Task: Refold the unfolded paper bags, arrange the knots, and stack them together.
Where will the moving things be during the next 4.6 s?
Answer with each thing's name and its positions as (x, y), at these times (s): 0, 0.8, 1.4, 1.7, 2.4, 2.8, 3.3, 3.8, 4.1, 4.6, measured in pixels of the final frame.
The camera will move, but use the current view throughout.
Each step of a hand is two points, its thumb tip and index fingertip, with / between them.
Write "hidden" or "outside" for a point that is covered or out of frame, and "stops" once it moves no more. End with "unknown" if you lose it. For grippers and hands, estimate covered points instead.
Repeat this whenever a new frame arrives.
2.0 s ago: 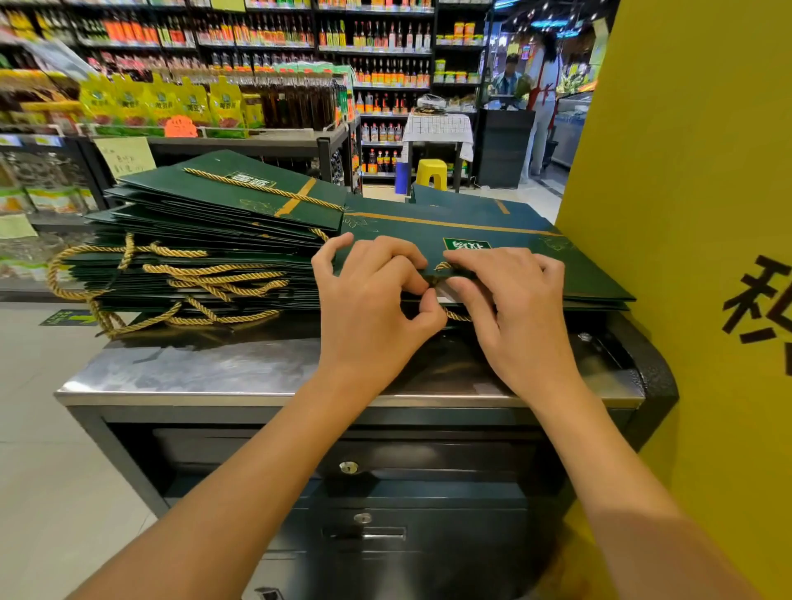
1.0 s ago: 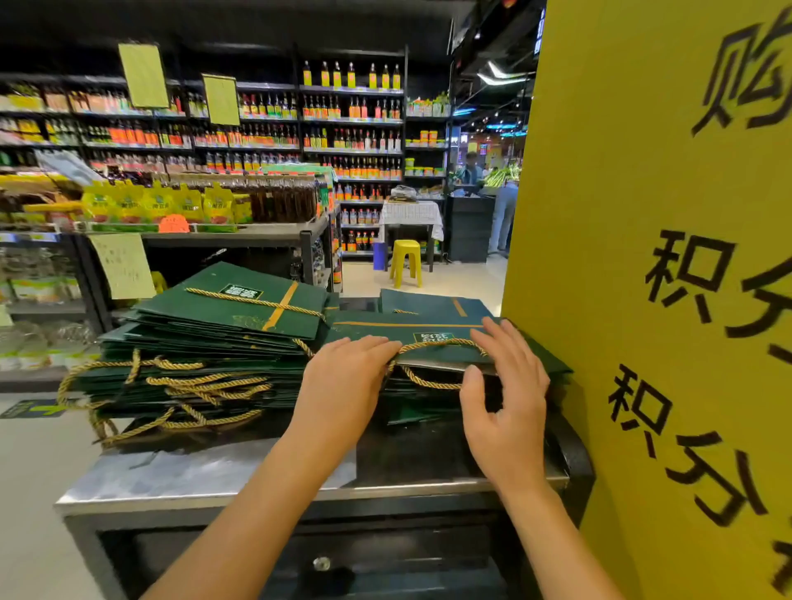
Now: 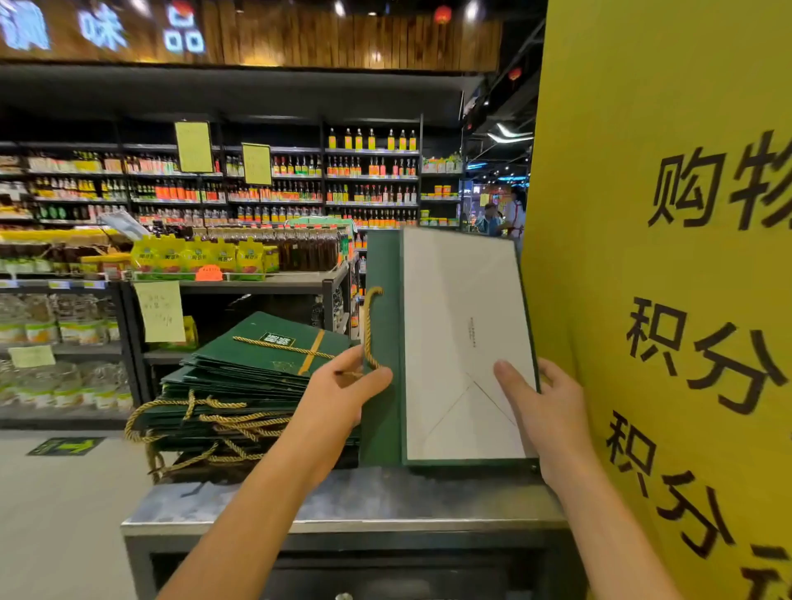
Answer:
green paper bag with gold rope handles: (448, 346) (448, 440) (458, 452) (463, 455) (461, 455) (455, 450) (447, 454) (444, 446) (446, 445) (436, 412)
left hand: (383, 370)/(386, 355) (384, 432)/(385, 432) (382, 448)/(383, 443) (388, 438)/(388, 447) (384, 440)/(394, 450) (379, 440)/(388, 446) (376, 437)/(389, 440) (374, 430)/(386, 432) (367, 428)/(376, 427) (348, 401)/(358, 400)
right hand: (499, 367)/(513, 361) (487, 426)/(500, 409) (382, 410)/(374, 392) (396, 408)/(387, 410) (399, 412)/(393, 409) (378, 492)/(385, 471) (401, 444)/(399, 450) (421, 417)/(420, 409) (490, 419)/(501, 417) (511, 384)/(516, 380)

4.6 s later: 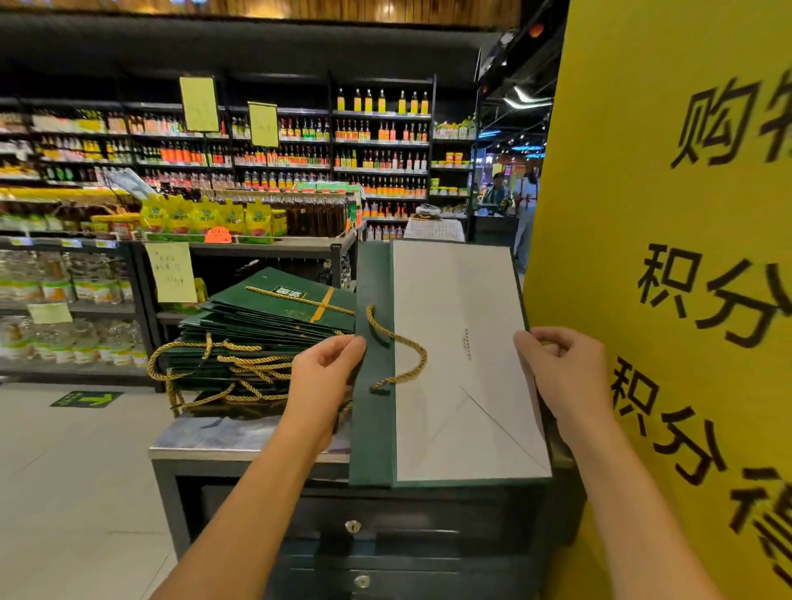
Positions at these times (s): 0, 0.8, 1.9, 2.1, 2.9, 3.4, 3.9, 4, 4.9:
green paper bag with gold rope handles: (445, 356) (454, 356) (443, 411) (442, 410) (440, 412) (440, 412) (439, 405) (438, 403) (459, 315)
left hand: (360, 343)/(370, 344) (367, 342)/(367, 336) (378, 388)/(384, 391) (377, 388)/(385, 390) (375, 388)/(381, 388) (375, 387)/(382, 388) (366, 378)/(374, 376) (363, 378)/(369, 374) (393, 330)/(394, 307)
right hand: (520, 331)/(524, 329) (510, 341)/(522, 330) (409, 364)/(407, 369) (431, 356)/(426, 361) (395, 419)/(396, 425) (439, 374)/(431, 386) (490, 406)/(502, 379) (485, 415)/(499, 384) (508, 342)/(518, 322)

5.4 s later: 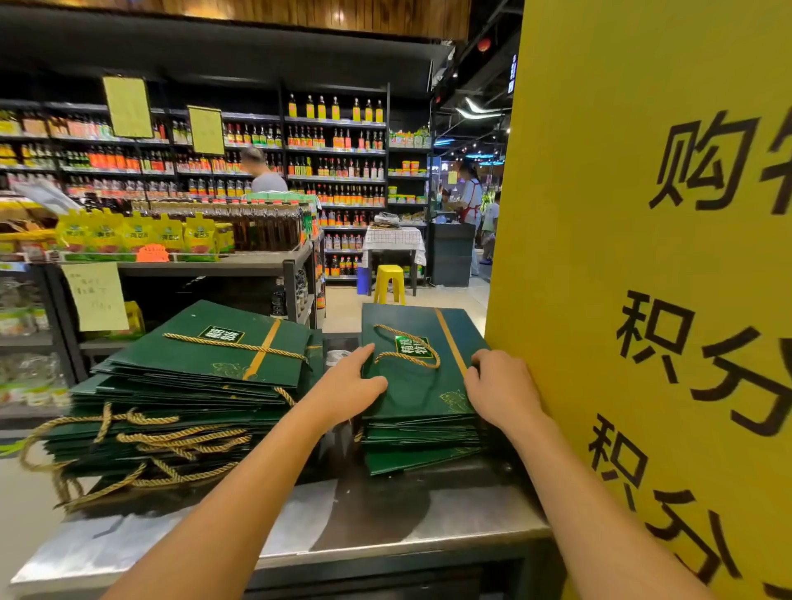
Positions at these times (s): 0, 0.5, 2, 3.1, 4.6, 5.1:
green paper bag with gold rope handles: (423, 353) (420, 358) (434, 368) stops
green paper bag with gold rope handles: (217, 343) (217, 343) (225, 343) (362, 371) (408, 464) (421, 475)
left hand: (384, 378)/(375, 339) (403, 344)/(400, 322) (129, 341)/(94, 374) (285, 417)/(288, 397) (338, 458)/(324, 446) (341, 469)/(326, 437)
right hand: (475, 366)/(475, 372) (430, 358)/(445, 341) (266, 358)/(303, 386) (442, 428)/(454, 397) (465, 445)/(463, 427) (357, 419)/(355, 413)

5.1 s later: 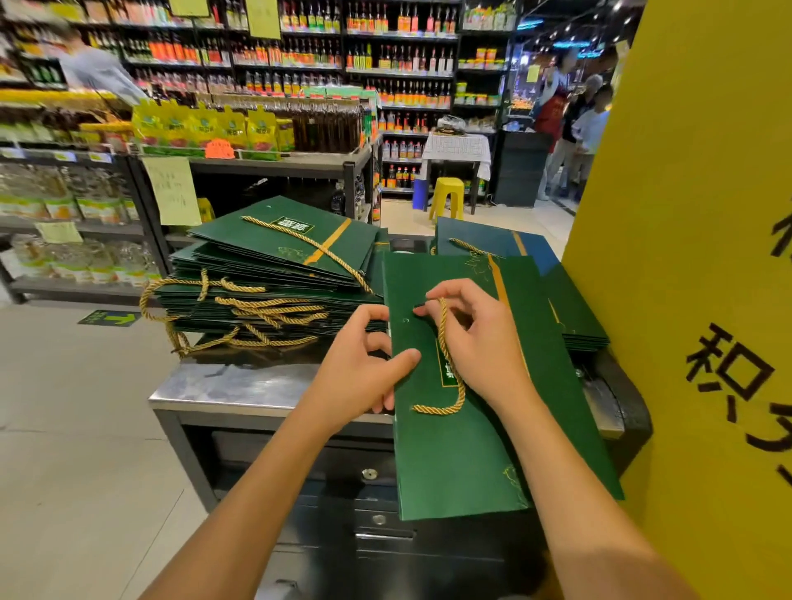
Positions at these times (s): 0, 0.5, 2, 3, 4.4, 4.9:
green paper bag with gold rope handles: (485, 369) (482, 366) (485, 366) (471, 363) (486, 345) (480, 379)
left hand: (415, 349)/(400, 320) (399, 331)/(403, 311) (377, 326)/(378, 336) (387, 344)/(388, 319) (396, 310)/(394, 299) (399, 349)/(399, 340)
right hand: (432, 306)/(431, 300) (434, 318)/(422, 311) (434, 324)/(428, 311) (517, 332)/(543, 313) (556, 336)/(575, 313) (399, 307)/(420, 324)

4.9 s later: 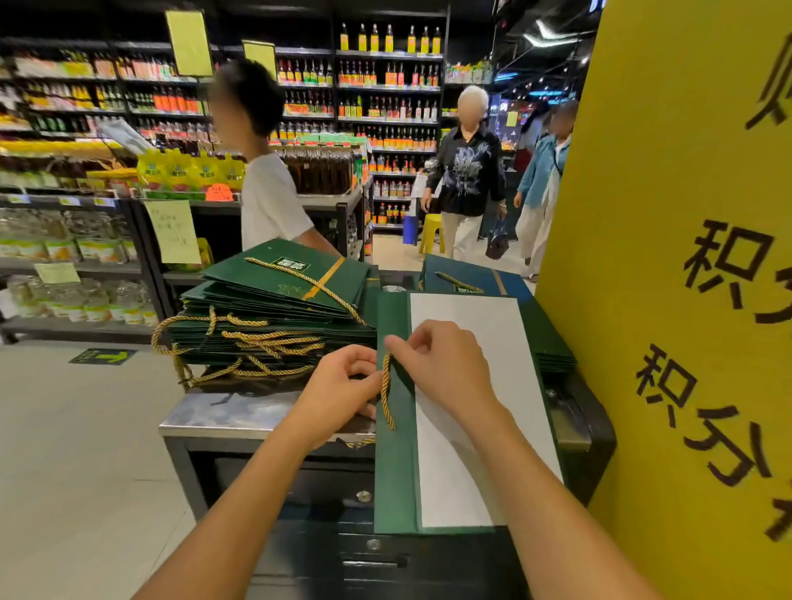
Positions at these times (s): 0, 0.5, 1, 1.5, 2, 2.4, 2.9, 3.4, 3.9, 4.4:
green paper bag with gold rope handles: (460, 398) (460, 404) (457, 398) (456, 396) (457, 399) (452, 401) (453, 401) (452, 381) (489, 216) (466, 370)
left hand: (387, 374)/(387, 365) (386, 377)/(386, 367) (384, 374)/(388, 366) (383, 375)/(391, 379) (383, 374)/(391, 379) (383, 374)/(391, 379) (378, 373)/(387, 377) (374, 350)/(381, 363) (347, 225)/(360, 238) (385, 348)/(383, 343)
right hand: (386, 335)/(406, 350) (386, 353)/(394, 346) (408, 351)/(404, 355) (433, 355)/(427, 337) (397, 412)/(396, 406) (449, 370)/(446, 368) (462, 374)/(468, 355) (524, 368)/(538, 362) (627, 233)/(593, 237) (522, 365)/(537, 335)

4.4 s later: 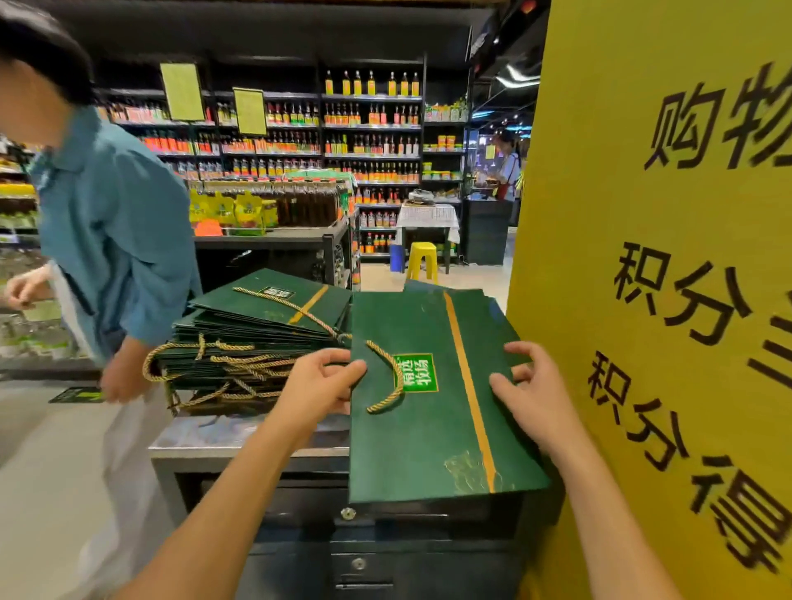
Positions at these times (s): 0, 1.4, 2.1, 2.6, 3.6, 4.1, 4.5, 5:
green paper bag with gold rope handles: (439, 384) (426, 404) (431, 410) (430, 413) (422, 405) (443, 317) (446, 309) (448, 329)
left hand: (364, 365)/(362, 361) (364, 392)/(362, 392) (365, 395)/(366, 394) (364, 397)/(365, 397) (362, 395)/(358, 384) (384, 330)/(386, 288) (415, 312)/(405, 292) (442, 319)/(439, 305)
right hand: (490, 376)/(503, 348) (415, 373)/(414, 359) (384, 417)/(386, 425) (420, 382)/(414, 393) (462, 414)/(480, 390) (484, 320)/(496, 299) (486, 309)/(492, 303) (452, 318)/(463, 308)

